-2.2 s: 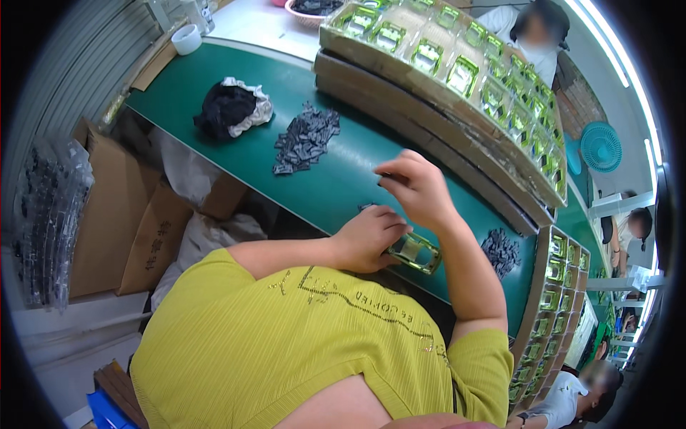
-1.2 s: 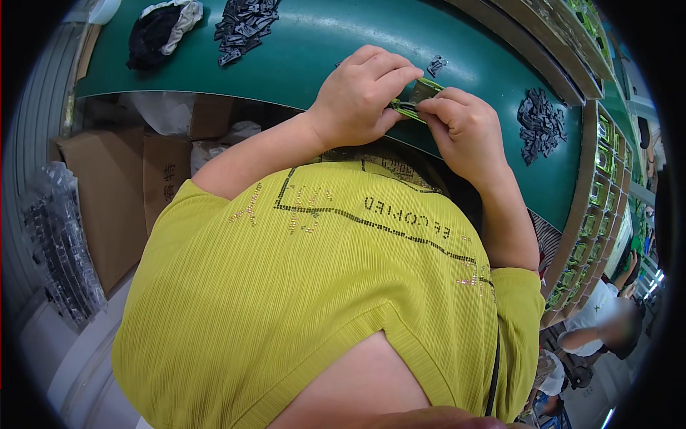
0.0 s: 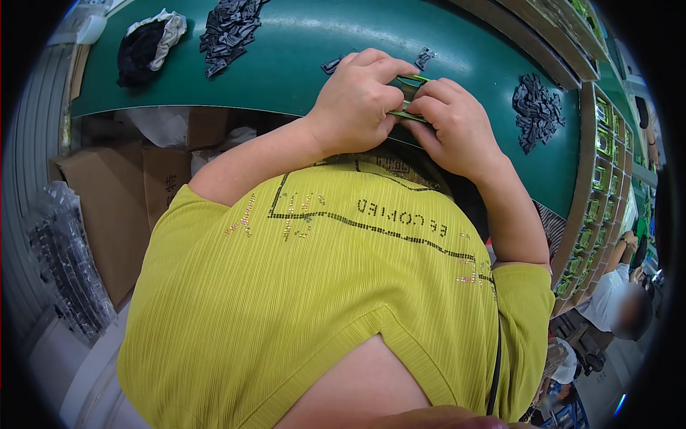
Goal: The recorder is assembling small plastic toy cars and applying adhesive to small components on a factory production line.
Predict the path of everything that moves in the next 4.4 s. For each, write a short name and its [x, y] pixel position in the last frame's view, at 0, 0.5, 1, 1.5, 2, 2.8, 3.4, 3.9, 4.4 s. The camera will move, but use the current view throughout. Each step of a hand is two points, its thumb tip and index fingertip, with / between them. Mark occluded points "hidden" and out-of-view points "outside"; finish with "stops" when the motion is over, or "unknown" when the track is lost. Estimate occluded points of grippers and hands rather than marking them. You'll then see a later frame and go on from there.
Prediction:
green toy car body: [407, 98] [410, 89] [422, 84] [423, 131] [419, 148] [417, 77] [417, 61] [438, 73] [435, 78]
left hand: [393, 109]/[391, 107] [396, 105]/[396, 99] [412, 82]/[427, 68] [405, 69]/[429, 79] [405, 79]/[424, 89] [382, 35]/[388, 40] [378, 22]/[367, 23] [397, 37]/[402, 35] [395, 31]/[396, 63]
right hand: [415, 120]/[420, 115] [431, 114]/[429, 108] [447, 113]/[450, 97] [440, 96]/[438, 83] [441, 110]/[443, 103] [482, 83]/[481, 77] [410, 116]/[407, 100] [424, 90]/[419, 110] [426, 98]/[427, 122]

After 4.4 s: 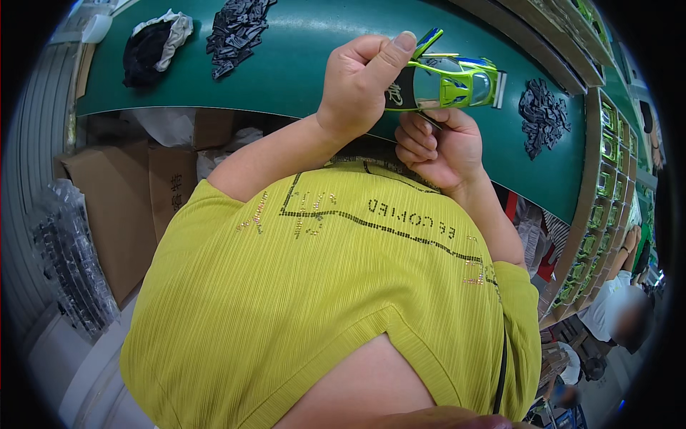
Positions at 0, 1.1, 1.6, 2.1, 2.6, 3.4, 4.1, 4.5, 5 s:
green toy car body: [442, 84] [432, 76] [441, 93] [429, 81] [433, 83] [425, 87] [423, 89] [430, 8] hidden
left hand: [402, 36]/[403, 68] [382, 28]/[395, 50] [400, 36]/[410, 70] [392, 34]/[403, 54] [390, 34]/[405, 51] [388, 41]/[403, 55] [423, 37]/[417, 68] outside outside
right hand: [432, 103]/[433, 127] [427, 118]/[436, 111] [437, 113]/[419, 126] [424, 104]/[424, 128] [433, 111]/[420, 126] [439, 131]/[465, 99] [433, 113]/[437, 56] [484, 39]/[474, 23] unknown

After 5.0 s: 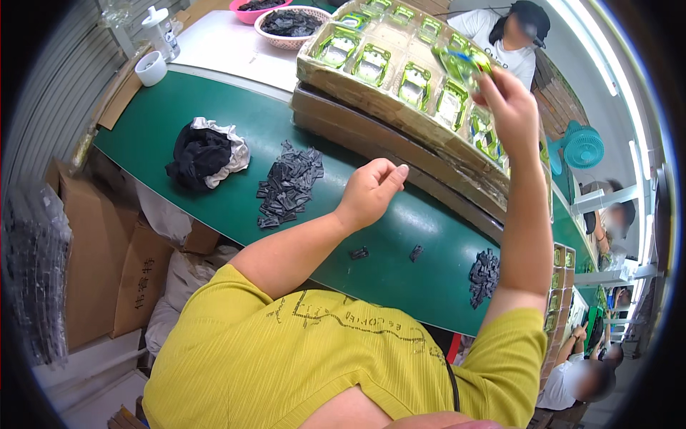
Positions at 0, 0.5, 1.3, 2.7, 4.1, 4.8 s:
green toy car body: [354, 20] [352, 19] [349, 16] [407, 287] [394, 277] [394, 276]
small black plastic door panel: [416, 253] [416, 253] [416, 253] [416, 253] [395, 264] [396, 265]
left hand: [403, 168]/[398, 181] [385, 122]/[388, 143] [415, 181]/[409, 192] [389, 297]/[410, 268] [385, 265]/[385, 255] [387, 266]/[386, 256]

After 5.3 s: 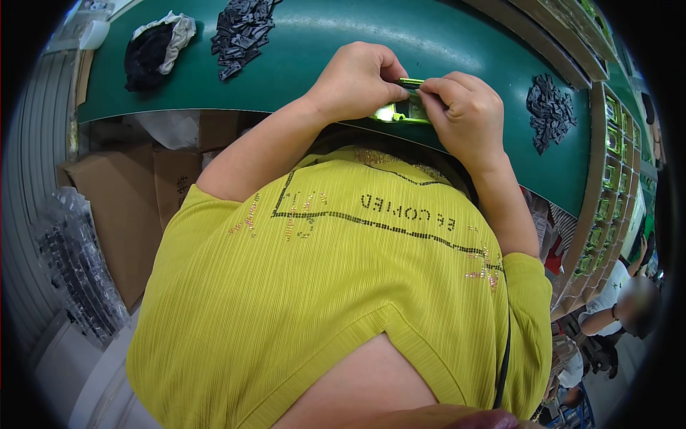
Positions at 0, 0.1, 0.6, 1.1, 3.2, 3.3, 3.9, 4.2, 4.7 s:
green toy car body: [407, 102] [408, 102] [414, 107] [409, 81] [400, 73] stops
left hand: [402, 94]/[397, 83] [402, 93]/[397, 83] [404, 88]/[401, 76] [401, 89]/[408, 49] [391, 83]/[409, 47] [391, 83]/[408, 47] [393, 83]/[401, 54] [393, 84]/[392, 63] [393, 84]/[391, 76]
right hand: [427, 93]/[430, 92] [427, 92]/[430, 91] [432, 93]/[439, 90] [430, 66]/[440, 61] [426, 88]/[414, 82] [426, 88]/[414, 82] [422, 87]/[411, 82] [422, 83]/[410, 76] [422, 88]/[412, 72]

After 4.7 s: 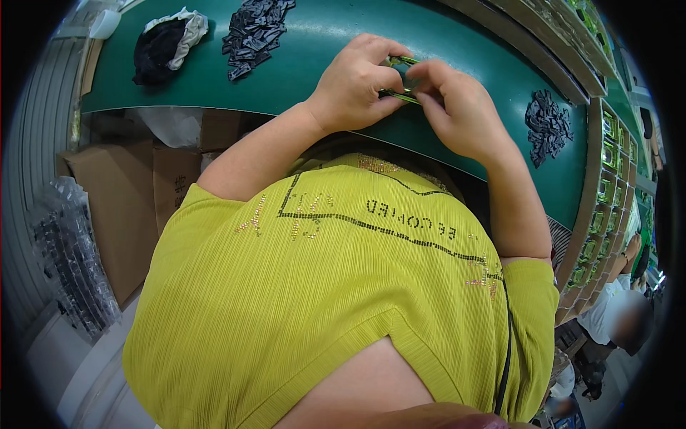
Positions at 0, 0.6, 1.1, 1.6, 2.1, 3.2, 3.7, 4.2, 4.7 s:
green toy car body: [403, 80] [413, 84] [433, 55] [453, 88] [445, 91] [446, 42] [448, 27] [454, 34] [447, 23]
left hand: [397, 95]/[396, 86] [399, 96]/[403, 89] [422, 78]/[410, 58] [454, 43]/[457, 36] [433, 34]/[447, 45] [420, 3]/[427, 6] outside [429, 2]/outside outside
right hand: [426, 100]/[417, 84] [428, 104]/[420, 80] [449, 67]/[438, 29] [466, 64]/[466, 47] [462, 63]/[459, 57] [517, 60]/[516, 52] [439, 83]/[439, 66] [446, 57]/[437, 69] [448, 65]/[453, 61]

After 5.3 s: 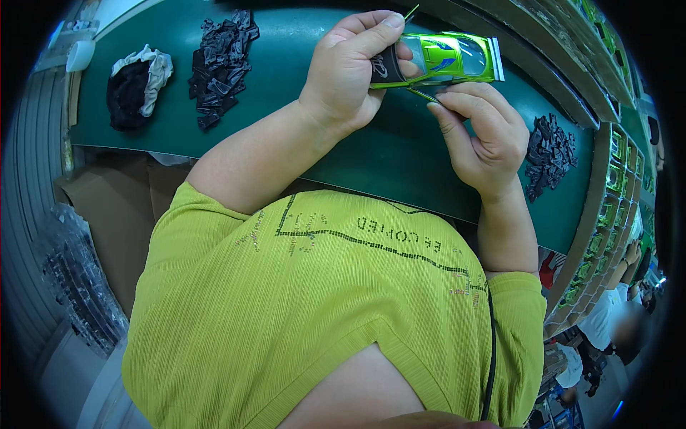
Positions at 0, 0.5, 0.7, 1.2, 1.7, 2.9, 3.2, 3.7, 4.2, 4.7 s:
green toy car body: [435, 60] [434, 65] [432, 55] [442, 66] [449, 72] [428, 79] [415, 91] [415, 97] [414, 53] hidden
left hand: [388, 19]/[392, 19] [397, 23]/[399, 22] [388, 15]/[393, 14] [402, 15]/[405, 6] [401, 19]/[406, 17] [397, 28]/[401, 28] [419, 46]/[421, 44] [418, 53]/[415, 49] outside outside
right hand: [439, 104]/[447, 100] [433, 108]/[438, 102] [435, 104]/[444, 96] [426, 99]/[415, 118] [433, 91]/[425, 118] [423, 122]/[432, 115] [407, 125]/[434, 52] [419, 119]/[430, 75] [463, 119]/[459, 98] unknown

